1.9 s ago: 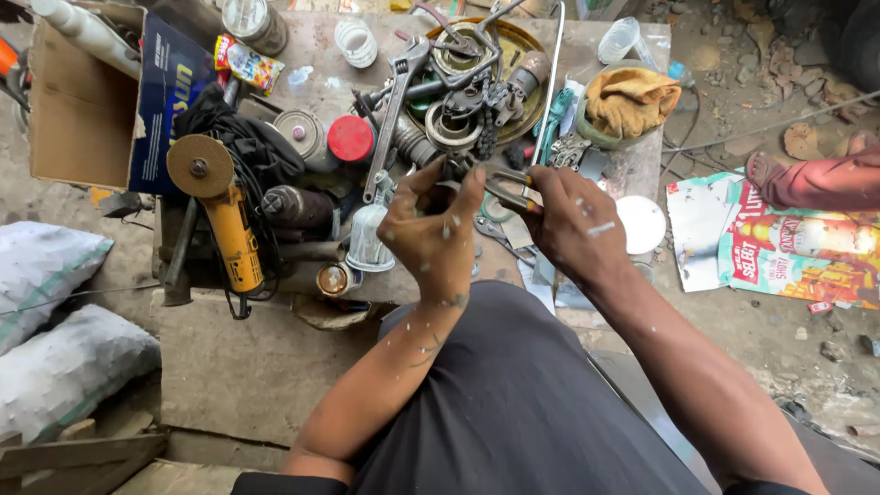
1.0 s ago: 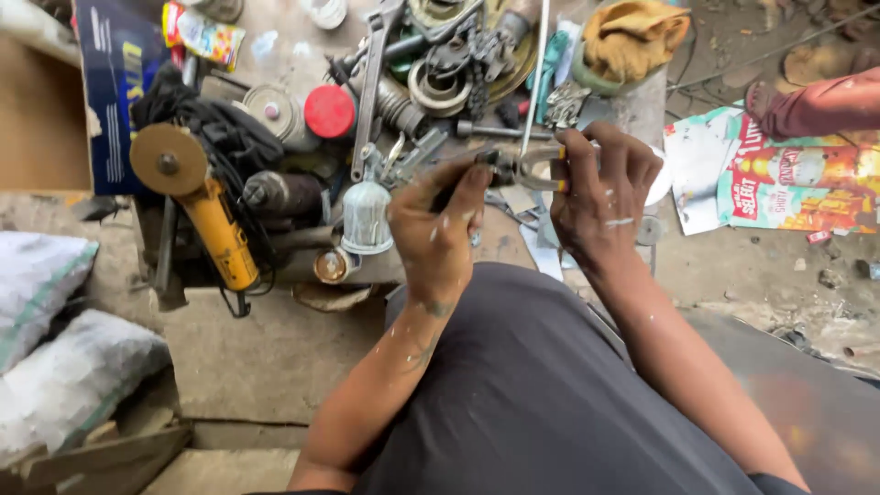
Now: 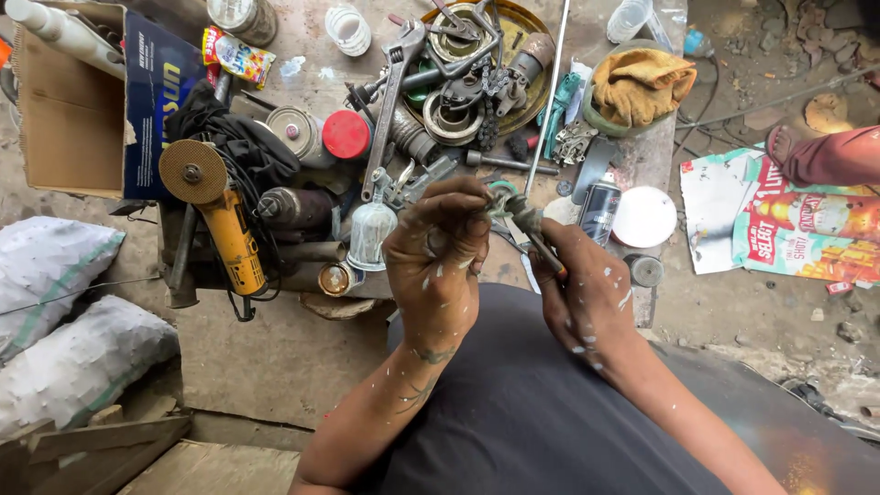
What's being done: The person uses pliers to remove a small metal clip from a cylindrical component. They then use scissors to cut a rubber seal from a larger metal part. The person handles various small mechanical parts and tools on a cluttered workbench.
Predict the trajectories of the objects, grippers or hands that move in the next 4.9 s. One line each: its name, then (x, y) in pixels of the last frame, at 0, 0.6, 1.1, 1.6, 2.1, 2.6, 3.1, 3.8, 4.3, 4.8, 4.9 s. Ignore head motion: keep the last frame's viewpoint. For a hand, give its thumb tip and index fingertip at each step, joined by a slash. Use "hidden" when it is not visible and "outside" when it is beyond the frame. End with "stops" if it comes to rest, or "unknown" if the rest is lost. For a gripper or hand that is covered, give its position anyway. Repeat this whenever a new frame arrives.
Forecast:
pincer pliers with red and yellow handles: (545, 250) (540, 247) (535, 249) (528, 246) (511, 252) (548, 249) (565, 253) (577, 242) (558, 231) (568, 189) (552, 191)
small cylindrical metal component with black flange: (487, 209) (481, 208) (468, 200) (470, 208) (457, 204) (478, 243) (491, 280) (503, 257) (476, 226) (481, 184) (481, 178)
left hand: (484, 219)/(477, 208) (487, 226)/(473, 225) (477, 220)/(463, 216) (484, 232)/(464, 231) (469, 229)/(453, 230) (473, 263)/(453, 263) (463, 290)/(469, 294) (488, 266)/(481, 255) (464, 241)/(445, 235) (480, 207)/(466, 200) (473, 191)/(469, 187)
right hand: (535, 248)/(531, 228) (542, 245)/(531, 201) (536, 251)/(529, 200) (530, 252)/(522, 186) (504, 266)/(494, 195) (534, 243)/(532, 200) (568, 227)/(555, 219) (603, 221)/(546, 213) (577, 248)/(529, 197) (575, 203)/(579, 183) (558, 207)/(557, 186)

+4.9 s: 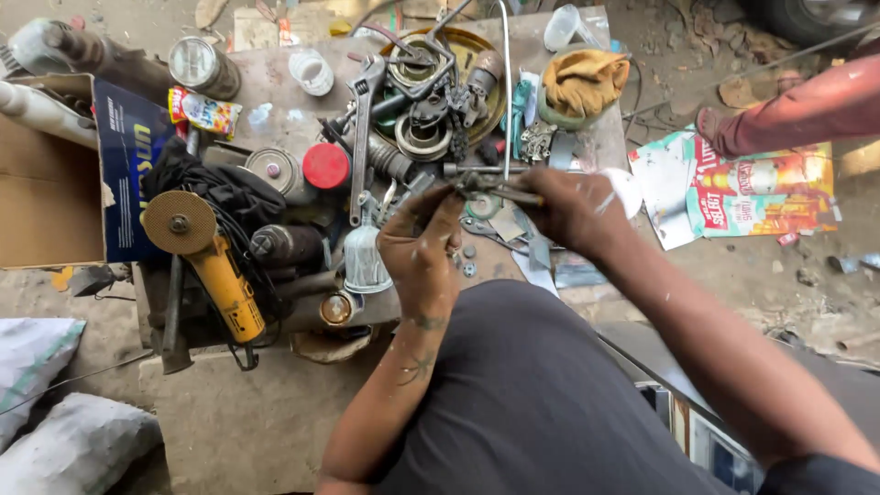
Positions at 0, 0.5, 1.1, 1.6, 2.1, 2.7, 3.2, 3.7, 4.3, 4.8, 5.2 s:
pincer pliers with red and yellow handles: (520, 191) (503, 248) (562, 267) (596, 342) (609, 365) (584, 351) (563, 328) (568, 350) (568, 342) (609, 375) (586, 369)
small cylindrical metal component with black flange: (459, 184) (451, 213) (476, 221) (495, 266) (504, 291) (519, 270) (516, 253) (509, 269) (508, 262) (519, 284) (516, 280)
left hand: (455, 197)/(449, 195) (453, 215)/(449, 209) (468, 227)/(464, 215) (502, 288)/(477, 267) (508, 301)/(492, 310) (517, 282)/(511, 260) (518, 267)/(515, 252) (505, 283)/(519, 297) (510, 281)/(511, 259) (525, 298)/(534, 293) (518, 287)/(512, 291)
right hand: (527, 205)/(523, 186) (512, 275)/(506, 233) (520, 277)/(545, 234) (522, 282)/(508, 274) (544, 316)/(527, 307) (546, 275)/(540, 285) (545, 265)/(537, 270) (532, 277)/(529, 281) (522, 295)/(523, 270) (548, 292)/(547, 306) (539, 308)/(538, 297)

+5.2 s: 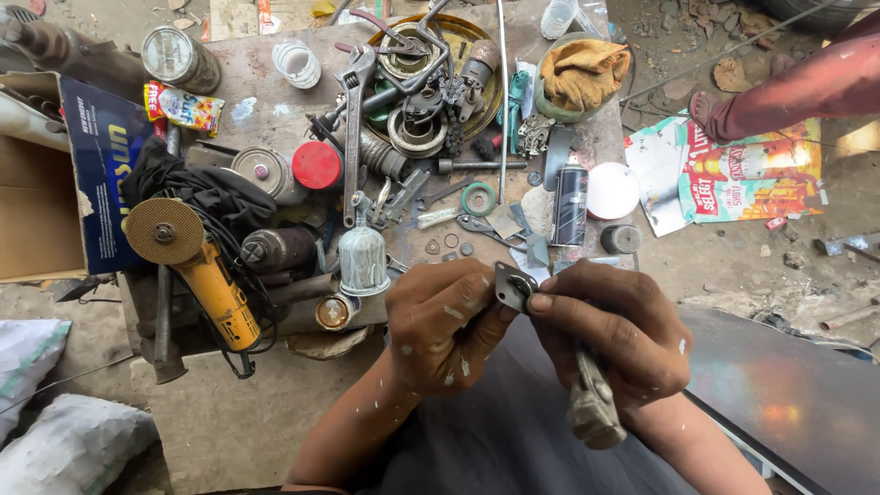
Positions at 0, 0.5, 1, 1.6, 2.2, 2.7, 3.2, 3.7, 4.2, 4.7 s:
pincer pliers with red and yellow handles: (588, 378) (601, 292) (565, 275) (531, 287) (551, 246) (556, 243) (574, 249) (562, 303) (589, 263) (592, 262)
small cylindrical metal component with black flange: (513, 287) (506, 284) (501, 265) (474, 273) (474, 240) (485, 256) (478, 269) (499, 289) (536, 288) (552, 286)
left hand: (515, 296)/(509, 300) (506, 298)/(499, 299) (502, 289)/(499, 250) (474, 292)/(477, 264) (479, 261)/(468, 236) (480, 282)/(483, 247) (491, 299)/(484, 258) (505, 325)/(507, 297) (530, 297)/(505, 304) (537, 297)/(519, 297)
right hand: (538, 313)/(537, 305) (538, 305)/(526, 289) (539, 267)/(507, 255) (506, 269)/(495, 283) (507, 250)/(491, 232) (513, 259)/(505, 260) (496, 296)/(501, 246) (555, 324)/(542, 302) (560, 293)/(546, 301) (574, 286)/(573, 293)

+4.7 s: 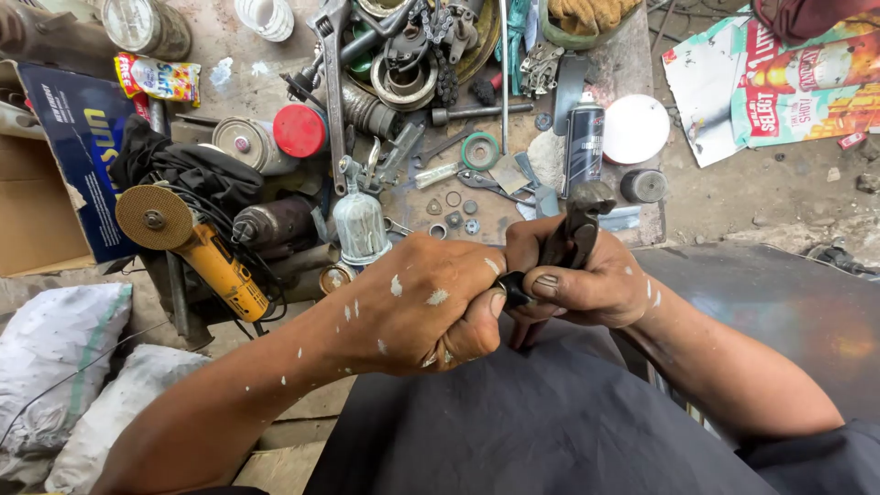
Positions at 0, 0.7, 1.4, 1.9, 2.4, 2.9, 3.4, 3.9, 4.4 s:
pincer pliers with red and yellow handles: (564, 254) (579, 267) (568, 264) (579, 244) (580, 216) (564, 208) (594, 241) (553, 258) (579, 200)
small cylindrical metal component with black flange: (512, 289) (484, 264) (471, 272) (484, 246) (511, 232) (497, 230) (501, 200) (494, 198) (479, 198)
left hand: (489, 306)/(468, 308) (477, 280)/(473, 239) (457, 285)/(465, 257) (483, 256)/(478, 246) (486, 207)/(497, 244) (468, 204)/(495, 225) (483, 217)/(482, 186) (489, 218)/(470, 175) (481, 218)/(460, 187)
right hand: (540, 286)/(544, 290) (509, 291)/(502, 265) (502, 295)/(488, 286) (514, 270)/(506, 265) (524, 253)/(523, 260) (514, 239)/(511, 246) (513, 222)/(520, 208) (523, 201)/(503, 201) (528, 208)/(529, 201)

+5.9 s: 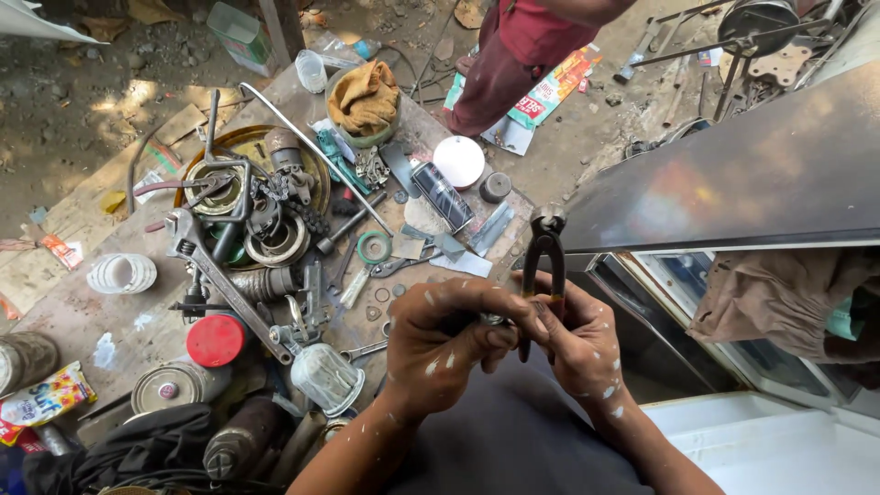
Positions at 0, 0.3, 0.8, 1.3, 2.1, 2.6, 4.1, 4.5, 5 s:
pincer pliers with red and yellow handles: (543, 272) (539, 266) (594, 229) (585, 199) (565, 206) (560, 220) (548, 202) (529, 199) (495, 208)
small cylindrical metal component with black flange: (498, 320) (467, 276) (502, 235) (526, 224) (479, 215) (462, 208) (471, 240) (462, 232) (436, 235)
left hand: (511, 330)/(514, 306) (470, 281)/(469, 252) (522, 234)/(504, 210) (528, 230)/(516, 201) (504, 224)/(485, 231) (452, 218)/(437, 183) (503, 237)/(456, 214) (491, 224)/(449, 211) (454, 219)/(427, 222)
right hand: (533, 309)/(521, 277) (533, 293)/(522, 269) (588, 265)/(596, 250) (606, 215)/(593, 201) (587, 197)/(590, 206) (571, 231)/(580, 215) (544, 212)/(534, 211) (532, 194)/(536, 160) (491, 195)/(475, 184)

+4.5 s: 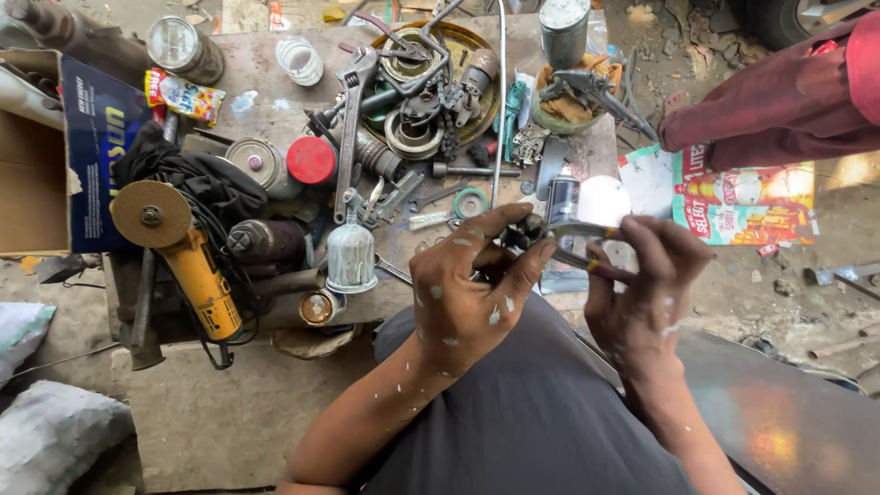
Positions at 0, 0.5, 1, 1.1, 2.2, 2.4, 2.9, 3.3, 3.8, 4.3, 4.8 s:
pincer pliers with red and yellow handles: (594, 247) (557, 230) (566, 226) (570, 225) (578, 256) (605, 242) (601, 258) (595, 253) (574, 213) (560, 230) (583, 225)
small cylindrical metal component with black flange: (518, 237) (495, 221) (508, 251) (514, 249) (518, 296) (546, 315) (553, 353) (560, 340) (551, 310) (493, 251) (500, 250)
left hand: (549, 249)/(522, 211) (520, 219)/(496, 204) (491, 218)/(527, 223) (516, 241)/(535, 219) (509, 242)/(530, 229) (545, 278)/(560, 304) (547, 349)/(577, 292) (550, 343)/(559, 305) (540, 326)/(543, 311) (483, 258)/(492, 237) (487, 254)/(487, 240)
right hand: (599, 244)/(630, 222) (563, 217)/(558, 197) (547, 179)/(565, 200) (561, 177)/(571, 196) (562, 204)/(567, 209) (576, 198)/(598, 168) (566, 206)/(590, 183) (553, 204)/(572, 181) (527, 159)/(551, 122) (542, 248)/(527, 249) (539, 260)/(525, 241)

